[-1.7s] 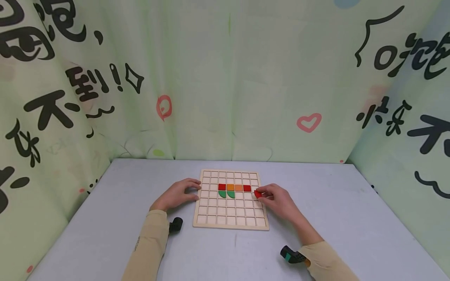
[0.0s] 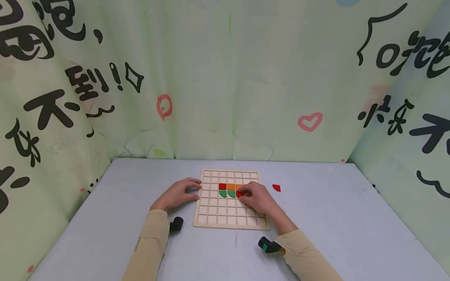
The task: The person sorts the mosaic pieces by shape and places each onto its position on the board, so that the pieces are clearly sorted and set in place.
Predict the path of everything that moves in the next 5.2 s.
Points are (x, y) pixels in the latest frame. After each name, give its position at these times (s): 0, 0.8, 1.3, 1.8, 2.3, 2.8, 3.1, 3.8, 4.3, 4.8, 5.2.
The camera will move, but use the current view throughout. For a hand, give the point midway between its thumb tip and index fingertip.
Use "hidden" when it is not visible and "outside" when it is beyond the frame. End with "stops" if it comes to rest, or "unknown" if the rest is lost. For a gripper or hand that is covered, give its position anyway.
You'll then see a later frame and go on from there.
right hand: (244, 194) (245, 193) (246, 193) (245, 192) (245, 192) (245, 193) (247, 192) (273, 181) (287, 184) (282, 186) (281, 186)

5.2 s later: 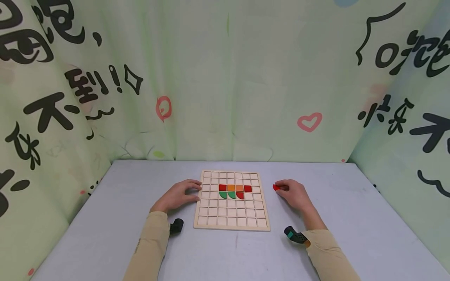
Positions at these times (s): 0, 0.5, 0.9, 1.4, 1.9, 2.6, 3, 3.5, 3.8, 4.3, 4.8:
red quarter-circle mosaic piece: (277, 187) (277, 188) (277, 188) (277, 187) (277, 188) (276, 188) (275, 189) (264, 190) (257, 192) (251, 196) (248, 196)
right hand: (282, 186) (281, 187) (281, 188) (282, 187) (282, 188) (282, 187) (280, 188) (269, 189) (262, 191) (255, 195) (253, 195)

